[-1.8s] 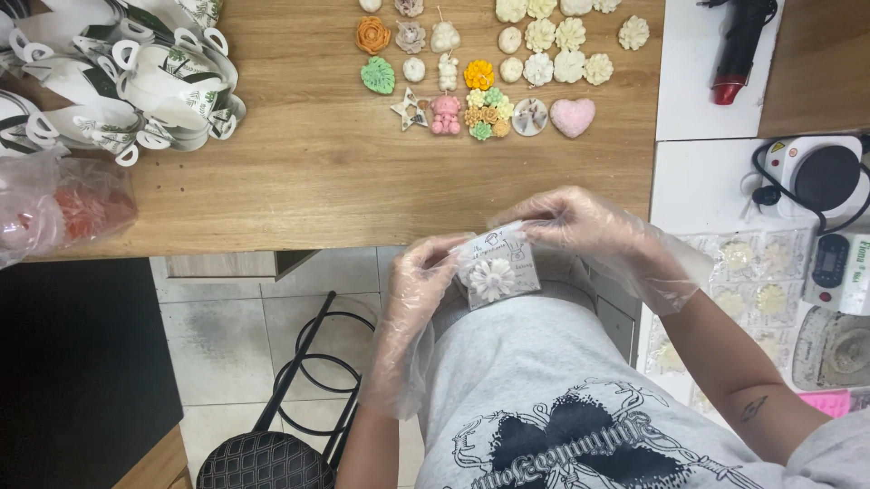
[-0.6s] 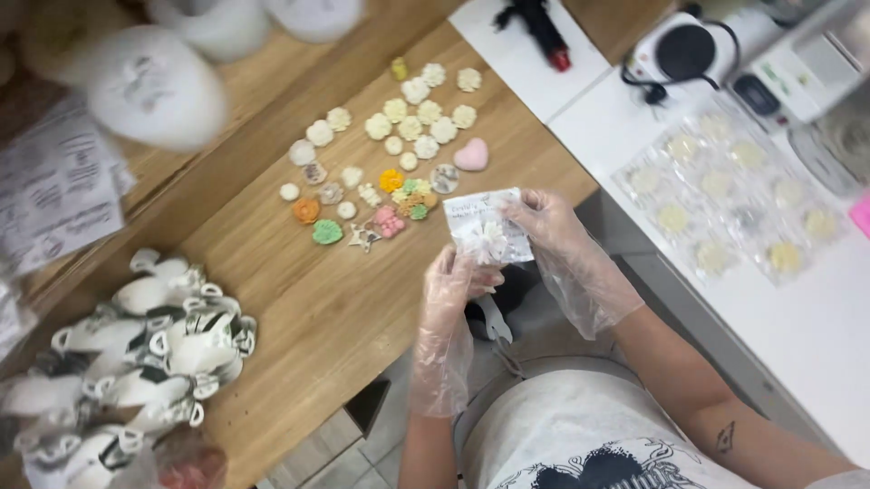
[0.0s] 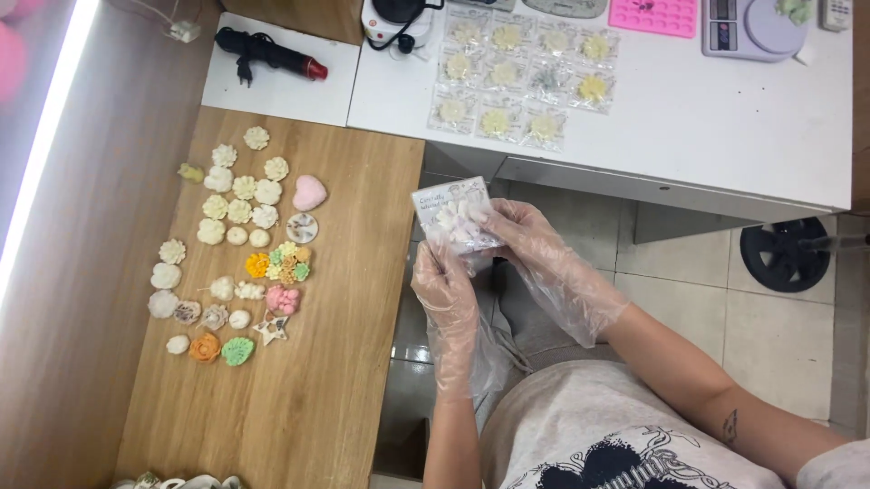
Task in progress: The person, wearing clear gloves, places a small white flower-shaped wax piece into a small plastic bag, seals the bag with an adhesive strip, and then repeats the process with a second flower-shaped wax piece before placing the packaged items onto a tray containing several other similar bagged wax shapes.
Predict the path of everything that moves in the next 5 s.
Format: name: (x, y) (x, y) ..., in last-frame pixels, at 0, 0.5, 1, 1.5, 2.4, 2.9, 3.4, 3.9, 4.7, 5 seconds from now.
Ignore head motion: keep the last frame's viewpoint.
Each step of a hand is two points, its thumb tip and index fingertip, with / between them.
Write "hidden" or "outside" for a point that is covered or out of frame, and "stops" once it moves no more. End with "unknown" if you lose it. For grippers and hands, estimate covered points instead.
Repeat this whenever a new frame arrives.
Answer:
bagged white wax flower: (457, 219) (547, 156) (603, 92) (597, 91) (584, 102) (577, 97) stops
left hand: (446, 243)/(449, 251) (545, 165)/(546, 167) (600, 134)/(602, 150) (588, 134)/(589, 155) (571, 159)/(570, 178) (558, 263)/(529, 269) unknown
right hand: (483, 214)/(471, 215) (572, 150)/(561, 153) (616, 84)/(626, 97) (626, 71)/(632, 85) (612, 83)/(618, 92) (588, 59)/(591, 60) (393, 209)/(392, 200) (339, 138)/(315, 125) (230, 178)/(217, 194) outside

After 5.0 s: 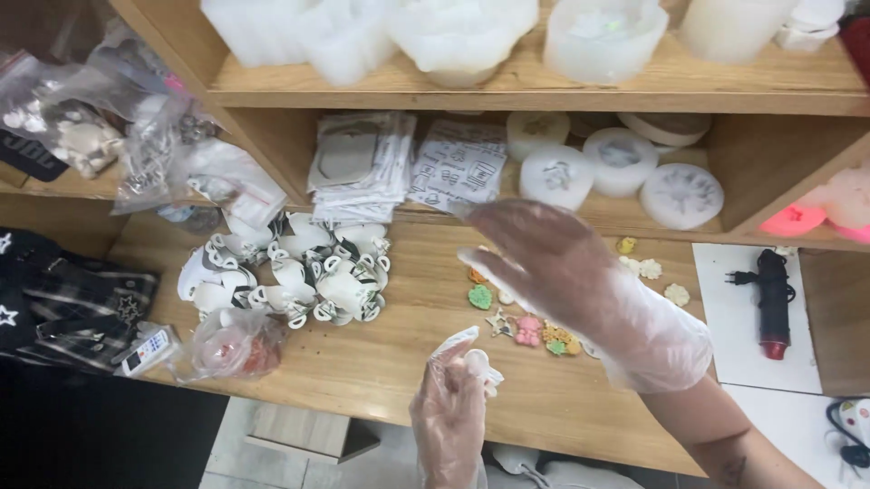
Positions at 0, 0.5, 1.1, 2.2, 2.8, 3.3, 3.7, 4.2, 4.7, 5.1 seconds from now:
small printed plastic bag: (457, 170) (484, 144) (474, 268) (584, 342) (533, 410) (507, 425) (514, 426) (502, 383) (502, 383) (519, 382)
left hand: (480, 365)/(470, 335) (458, 351)/(461, 329) (447, 280)/(456, 265) (565, 377)/(565, 362) (513, 408)/(518, 398) (493, 405)/(499, 388) (487, 412)/(496, 387) (477, 358)/(487, 330) (487, 357)/(500, 319) (512, 354)/(526, 324)
right hand: (476, 262)/(466, 230) (497, 176)/(503, 146) (525, 315)/(539, 280) (655, 336)/(662, 308) (564, 391)/(552, 363) (506, 410)/(507, 371) (540, 381)/(544, 373) (523, 367)/(536, 321) (553, 374)/(540, 346) (562, 380)/(553, 355)

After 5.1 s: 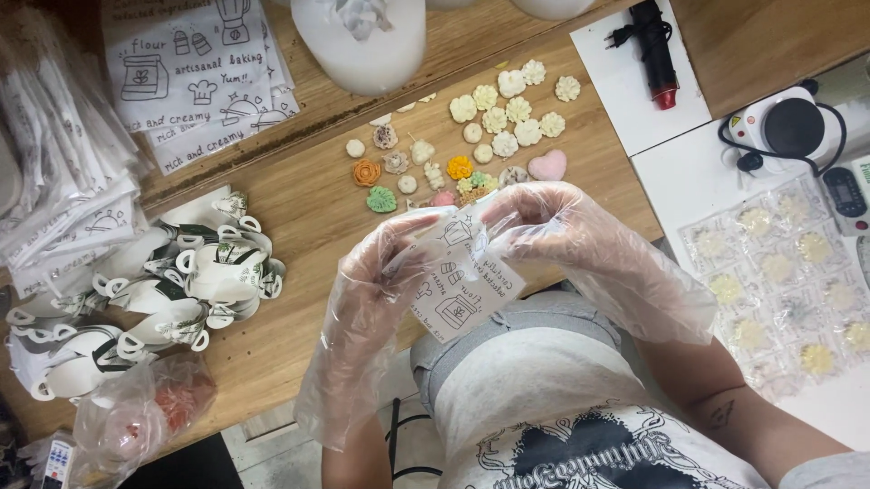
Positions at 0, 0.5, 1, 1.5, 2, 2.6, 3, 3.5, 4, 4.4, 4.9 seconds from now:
small printed plastic bag: (462, 278) (504, 267) (521, 212) (510, 192) (512, 208) (512, 223) (502, 226) (487, 237) (477, 230) (469, 216) (425, 222)
cream wax flower: (567, 88) (567, 88) (567, 88) (567, 88) (567, 88) (567, 88) (567, 88) (564, 87) (592, 77) (587, 142) (515, 211)
left hand: (438, 262)/(437, 218) (484, 239)/(488, 200) (577, 250)/(483, 187) (534, 210)/(467, 190) (531, 217)/(452, 183) (475, 202)/(490, 185) (467, 205)/(486, 192) (444, 227)/(467, 204) (435, 220)/(465, 198) (432, 200)/(456, 184) (386, 211)/(434, 186)
right hand: (503, 254)/(482, 230) (521, 267)/(502, 237) (550, 218)/(549, 201) (527, 244)/(519, 212) (537, 224)/(545, 203) (536, 217)/(534, 195) (563, 184)/(554, 153) (560, 106)/(551, 80) (588, 91)/(596, 67) (579, 163)/(575, 115) (517, 238)/(515, 190)

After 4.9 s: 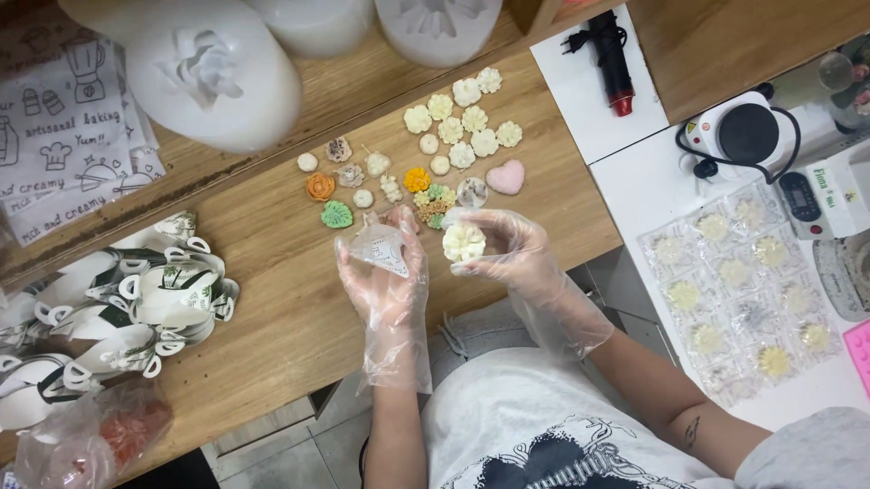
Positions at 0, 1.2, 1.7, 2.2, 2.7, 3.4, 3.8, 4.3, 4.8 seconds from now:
small printed plastic bag: (379, 249) (380, 259) (380, 263) (370, 272) (368, 276) (378, 260) (364, 270) (378, 277) (400, 290)
cream wax flower: (464, 243) (408, 280) (395, 269) (375, 290) (383, 290) (395, 270) (378, 272) (396, 277) (424, 285)
left hand: (337, 241)/(389, 211) (325, 258)/(357, 221) (333, 258)/(363, 223) (331, 272)/(345, 227) (335, 276)/(341, 231) (368, 287)/(363, 224) (363, 289)/(370, 232) (358, 283)/(365, 242) (382, 317)/(354, 264)
right hand: (466, 271)/(465, 220) (425, 298)/(423, 272) (419, 295)/(411, 274) (417, 330)/(384, 308) (413, 315)/(413, 277) (436, 278)/(425, 262) (422, 300)/(409, 256) (413, 299)/(403, 261) (444, 288)/(439, 262)

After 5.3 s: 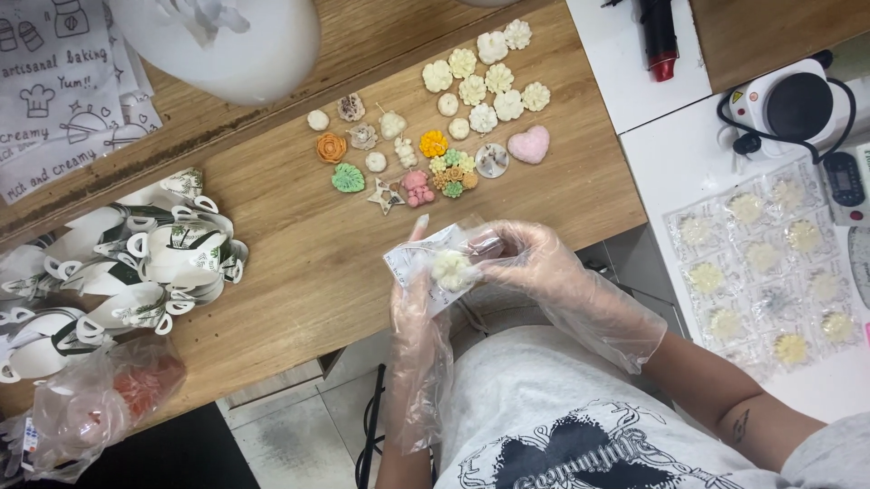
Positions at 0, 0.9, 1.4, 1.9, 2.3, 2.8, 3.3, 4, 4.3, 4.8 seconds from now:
small printed plastic bag: (435, 268) (463, 272) (462, 270) (455, 275) (494, 306) (476, 312) (486, 319) (488, 303) (477, 298) (485, 310)
cream wax flower: (450, 269) (468, 277) (468, 278) (464, 288) (486, 320) hidden hidden hidden hidden hidden
left hand: (423, 258)/(422, 223) (475, 286)/(461, 243) (472, 287)/(464, 268) (460, 279)/(462, 262) (469, 304)/(499, 301) (462, 300)/(504, 303) (457, 302)/(452, 276) (437, 288)/(448, 278) (456, 278)/(454, 255) (468, 290)/(462, 267)
right hand: (479, 271)/(470, 247) (484, 257)/(482, 258) (497, 253)/(484, 236) (508, 284)/(518, 288) (526, 299)/(481, 239) (482, 296)/(472, 293) (480, 290)/(470, 291) (508, 259)/(505, 262) (509, 265)/(506, 268) (490, 287)/(470, 256)

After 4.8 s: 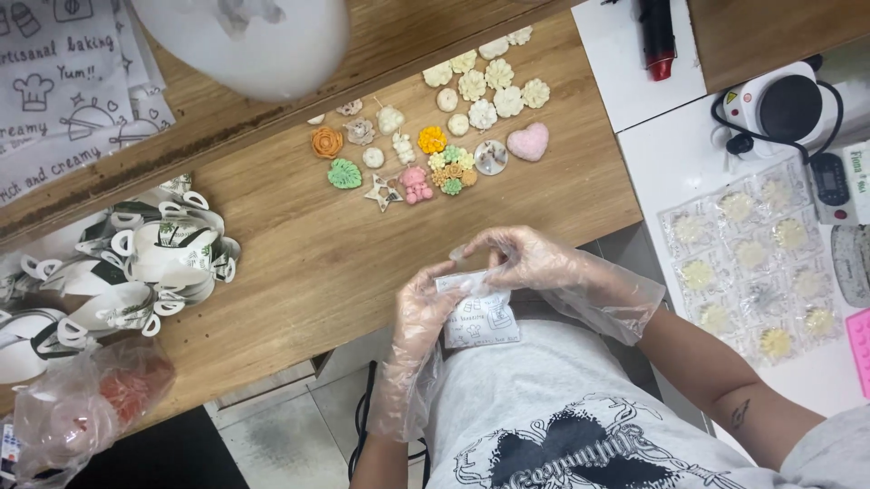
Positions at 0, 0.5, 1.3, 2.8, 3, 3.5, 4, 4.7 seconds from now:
small printed plastic bag: (478, 310) (487, 308) (635, 227) (711, 391) (767, 436) (805, 479) (805, 455) (851, 478)
cream wax flower: hidden hidden (627, 238) (698, 392) (755, 435) (808, 483) (805, 458) (852, 476)
left hand: (461, 289)/(455, 266) (472, 288)/(467, 269) (634, 245)/(627, 204) (686, 380)/(665, 394) (745, 417)/(722, 428) (807, 456)/(796, 445) (782, 441)/(775, 436) (841, 488)/(820, 487)
right hand: (484, 287)/(464, 255) (512, 287)/(493, 268) (693, 221)/(661, 204) (725, 400)/(700, 377) (793, 451)/(765, 422) outside/(811, 467) outside/(804, 469) outside

